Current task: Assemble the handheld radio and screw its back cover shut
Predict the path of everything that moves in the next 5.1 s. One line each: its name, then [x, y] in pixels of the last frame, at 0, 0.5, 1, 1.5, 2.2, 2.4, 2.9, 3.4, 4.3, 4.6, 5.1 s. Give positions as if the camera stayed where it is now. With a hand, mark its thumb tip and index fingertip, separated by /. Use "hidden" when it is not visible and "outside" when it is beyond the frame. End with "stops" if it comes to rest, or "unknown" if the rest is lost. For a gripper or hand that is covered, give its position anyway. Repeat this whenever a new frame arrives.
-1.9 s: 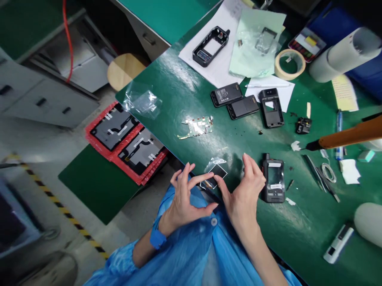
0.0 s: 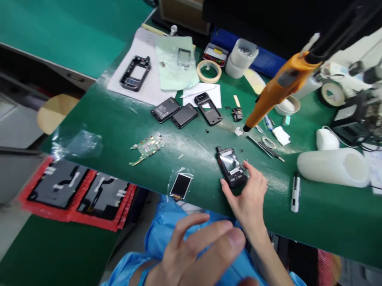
black radio front housing with white speaker ring: [232, 168] [232, 167] [247, 189] [249, 204] [250, 213] [250, 215] [248, 211] [244, 209] [246, 188] [241, 187] [219, 175]
right hand: [224, 178]/[242, 161] [232, 177]/[245, 163] [269, 198]/[234, 175] [274, 214]/[229, 183] [282, 224]/[223, 184] [280, 231]/[217, 186] unknown

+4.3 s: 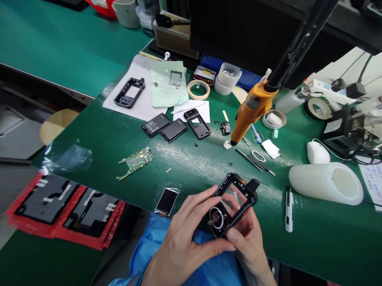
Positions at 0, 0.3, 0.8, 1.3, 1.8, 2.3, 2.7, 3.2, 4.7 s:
black radio front housing with white speaker ring: [230, 205] [227, 203] [206, 189] [210, 185] [206, 188] stops
white and black utility knife: [289, 209] [289, 209] [291, 209] [368, 220] [370, 219] [374, 222] [347, 203] [325, 208] [298, 207]
small piece of clear protective film: hidden hidden hidden hidden hidden hidden [314, 194] [312, 194] [305, 188]
left hand: [233, 241]/[223, 198] [220, 218]/[222, 190] [206, 199]/[212, 179] [226, 202]/[230, 187] [309, 187]/[327, 181] [305, 186]/[317, 189] [293, 190]/[306, 202] [296, 188]/[311, 187] [287, 187]/[307, 182]
right hand: [230, 227]/[224, 191] [227, 222]/[229, 192] [285, 204]/[289, 203] [353, 215]/[345, 210] [356, 218]/[336, 208] [365, 224]/[340, 207] [352, 203]/[337, 198] [334, 215]/[321, 212] [312, 210]/[298, 212]

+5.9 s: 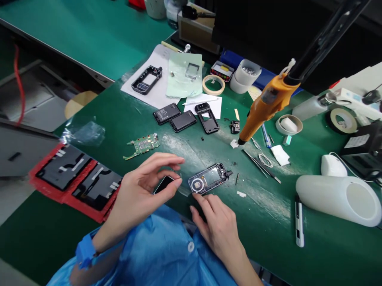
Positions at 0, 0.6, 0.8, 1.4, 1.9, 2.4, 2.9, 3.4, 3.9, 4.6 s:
black radio front housing with white speaker ring: [208, 180] [206, 199] [206, 199] [206, 196] [206, 194] [208, 194] stops
small piece of clear protective film: [186, 173] [201, 188] [206, 187] [208, 188] [208, 187] [208, 188] stops
left hand: [180, 177]/[186, 163] [194, 187]/[202, 171] [200, 190]/[209, 173] [200, 190]/[209, 174] [199, 189]/[209, 171] [196, 192]/[212, 173] [195, 192]/[213, 174] [196, 192]/[213, 176] [195, 191]/[212, 175] [196, 194]/[214, 178]
right hand: [195, 206]/[194, 196] [217, 214]/[220, 225] [222, 202]/[227, 204] [218, 196]/[223, 200] [217, 195]/[220, 203] [219, 196]/[221, 204] [218, 199]/[221, 206] stops

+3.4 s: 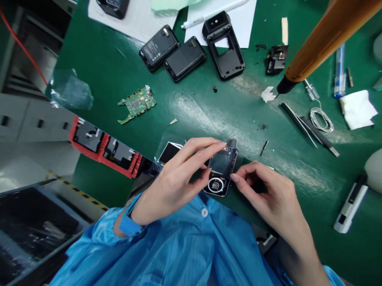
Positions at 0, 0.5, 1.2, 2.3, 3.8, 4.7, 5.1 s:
black radio front housing with white speaker ring: [221, 171] [221, 170] [222, 170] [223, 171] [214, 166] [208, 163] [207, 163]
left hand: [205, 164]/[229, 146] [204, 163]/[228, 144] [204, 166]/[231, 148] [205, 168]/[232, 151] [205, 167]/[223, 134] stops
right hand: [233, 174]/[237, 182] [234, 172]/[238, 180] [232, 174]/[236, 182] [233, 174]/[236, 181] [226, 169]/[237, 181] [207, 189]/[217, 196] [209, 190]/[217, 199]

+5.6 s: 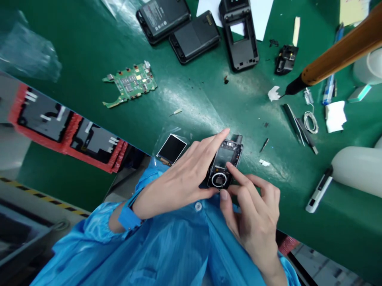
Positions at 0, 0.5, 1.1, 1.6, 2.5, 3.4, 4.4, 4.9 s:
left hand: [223, 181]/[235, 128] [224, 182]/[226, 134] [227, 183]/[225, 133] [222, 198]/[232, 182] [219, 199]/[224, 191] [218, 197]/[225, 189] [216, 197]/[215, 202] [219, 194]/[226, 189]
right hand: [226, 187]/[227, 196] [220, 190]/[222, 186] [221, 190]/[223, 196] [227, 201]/[227, 204] [225, 211]/[230, 201] [219, 203]/[227, 195] [213, 193]/[222, 181] [248, 201]/[240, 189]

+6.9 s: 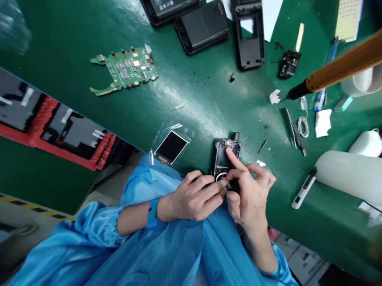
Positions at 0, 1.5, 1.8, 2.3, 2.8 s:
left hand: [223, 194]/[218, 194] [224, 193]/[226, 190] stops
right hand: [228, 199]/[227, 183] [230, 203]/[224, 183] [235, 219]/[228, 200] [229, 212]/[227, 197] [224, 197]/[224, 183]

